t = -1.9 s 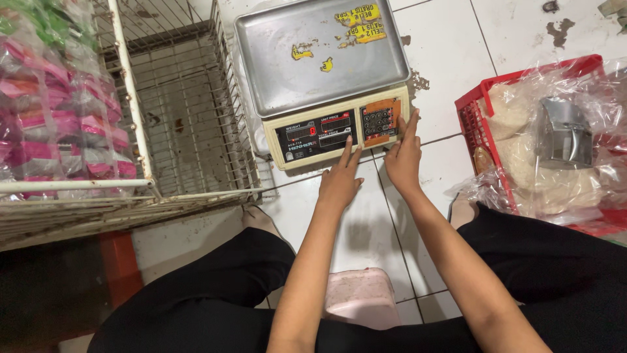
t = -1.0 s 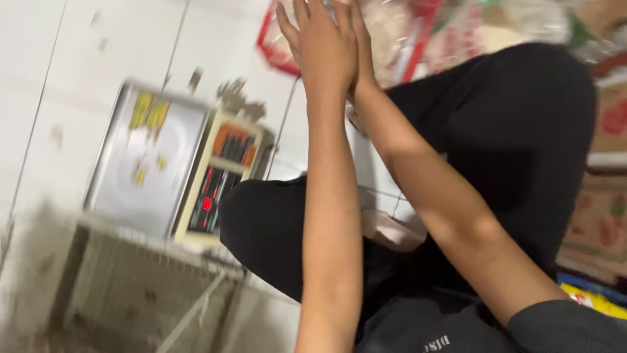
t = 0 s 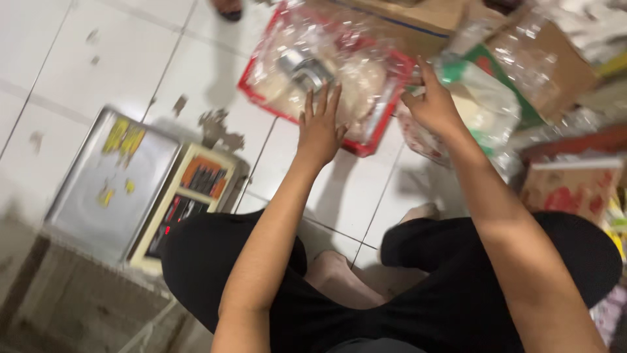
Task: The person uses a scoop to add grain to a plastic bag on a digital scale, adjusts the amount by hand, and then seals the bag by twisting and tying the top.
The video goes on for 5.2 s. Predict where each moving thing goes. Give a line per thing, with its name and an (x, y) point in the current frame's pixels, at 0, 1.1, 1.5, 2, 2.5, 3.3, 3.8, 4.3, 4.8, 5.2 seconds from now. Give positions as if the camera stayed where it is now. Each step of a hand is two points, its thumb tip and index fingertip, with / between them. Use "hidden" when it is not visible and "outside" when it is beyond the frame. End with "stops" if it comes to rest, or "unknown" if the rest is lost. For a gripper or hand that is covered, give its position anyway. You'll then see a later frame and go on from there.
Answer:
metal scoop: (306, 69) (306, 69) (306, 69) (306, 69) (306, 69) (306, 69) (306, 69) (292, 79) (347, 67) (363, 110)
left hand: (346, 129)/(339, 85) (265, 181)/(232, 160) (269, 189)/(238, 166) (262, 197)/(229, 178) (270, 196)/(240, 174) (258, 207)/(226, 185) (289, 155)/(262, 129) (300, 118)/(286, 88) (288, 110)/(284, 76) (300, 86)/(266, 54)
right hand: (407, 96)/(422, 61) (257, 161)/(251, 141) (261, 166)/(254, 143) (263, 178)/(257, 142) (269, 182)/(262, 148) (259, 176)/(253, 146) (311, 78)/(309, 45) (312, 103)/(309, 79) (373, 74)/(384, 75) (390, 112)/(388, 103)

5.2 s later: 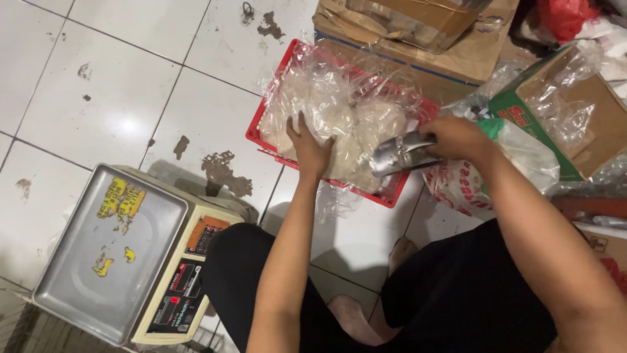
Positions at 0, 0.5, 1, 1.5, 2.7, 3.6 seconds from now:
clear plastic bag of grain: (335, 132) (360, 139) (354, 151) (338, 160) (148, 256) (163, 261)
left hand: (335, 136)/(298, 109) (349, 119)/(346, 112) (337, 124)/(331, 116) (357, 170)/(296, 111) (112, 278)/(85, 265) (135, 263)/(78, 259)
right hand: (431, 153)/(427, 143) (382, 143)/(380, 102) (357, 129)/(353, 124) (344, 142)/(331, 135) (67, 246)/(82, 237) (107, 274)/(102, 257)

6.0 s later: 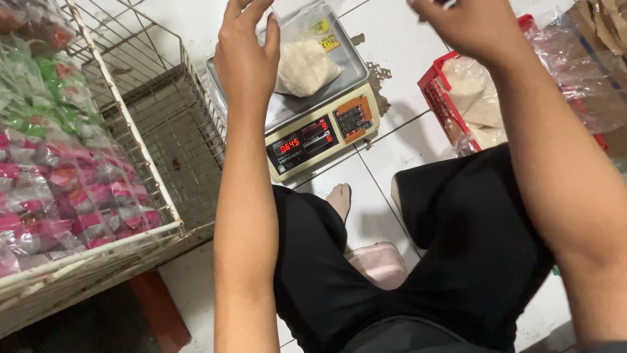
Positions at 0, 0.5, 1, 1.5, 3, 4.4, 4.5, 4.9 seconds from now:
clear plastic bag of grain: (304, 65) (304, 65) (304, 65) (304, 65) (304, 65) (328, 128) (316, 151) (242, 259)
left hand: (269, 17)/outside (277, 20)/outside (255, 29)/outside (256, 23)/outside (263, 25)/outside (313, 160)/(257, 102) (314, 173)/(265, 122) (178, 271)/(171, 246)
right hand: outside (336, 160)/(332, 127) (334, 167)/(331, 132) (336, 164)/(333, 131) (332, 159)/(327, 132) (304, 81)/(294, 86) (292, 89)/(288, 102) (187, 194)/(183, 195)

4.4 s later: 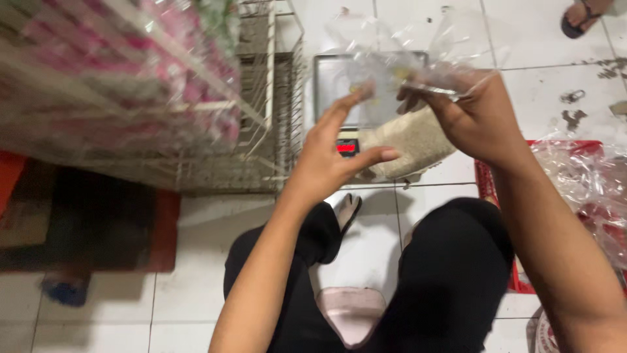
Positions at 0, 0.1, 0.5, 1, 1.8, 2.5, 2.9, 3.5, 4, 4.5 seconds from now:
clear plastic bag of grain: (411, 137) (397, 150) (297, 209) outside outside outside outside outside (290, 298) (267, 285)
left hand: (395, 155)/(368, 89) (390, 166)/(364, 108) (251, 191)/(256, 169) outside outside outside outside outside (244, 314)/(262, 295) (229, 293)/(233, 278)
right hand: (417, 88)/(404, 90) (411, 90)/(398, 99) (292, 133)/(283, 134) (91, 328)/(110, 338) outside outside outside outside (299, 245)/(293, 246) (276, 219)/(271, 217)

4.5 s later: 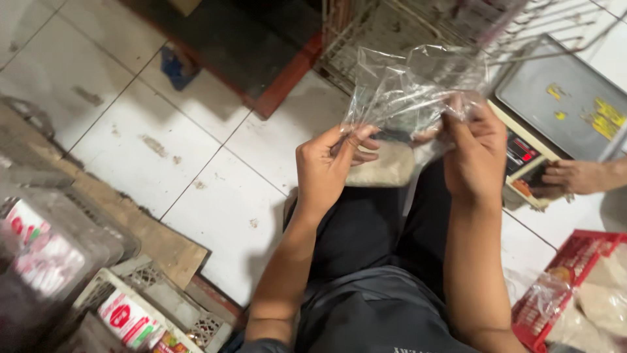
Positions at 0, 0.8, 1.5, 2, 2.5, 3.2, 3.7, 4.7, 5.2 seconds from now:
clear plastic bag of grain: (382, 159) (326, 146) (619, 149) outside outside outside stops
left hand: (363, 132)/(372, 125) (288, 101)/(295, 99) outside outside outside outside outside outside (592, 351)/outside
right hand: (452, 108)/(445, 104) (350, 122)/(336, 132) outside outside outside outside outside outside outside

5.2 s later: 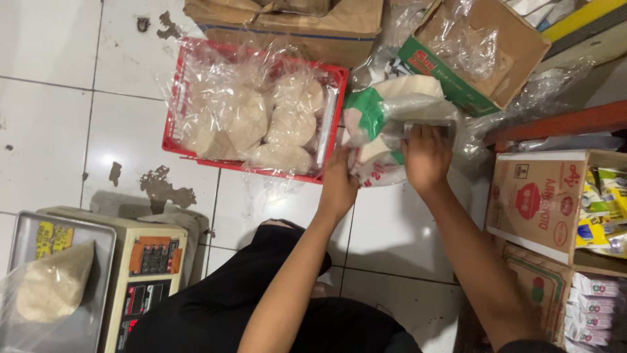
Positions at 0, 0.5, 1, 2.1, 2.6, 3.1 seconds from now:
metal scoop: (416, 133) (427, 137) (405, 146) (396, 146) (299, 167) (112, 207)
left hand: (347, 176)/(352, 145) (356, 191)/(354, 147) (360, 200)/(357, 138) (373, 180)/(358, 138) (157, 282)/(114, 263) outside
right hand: (401, 145)/(414, 131) (410, 148)/(420, 144) (381, 153)/(393, 150) (415, 142)/(427, 144) unknown

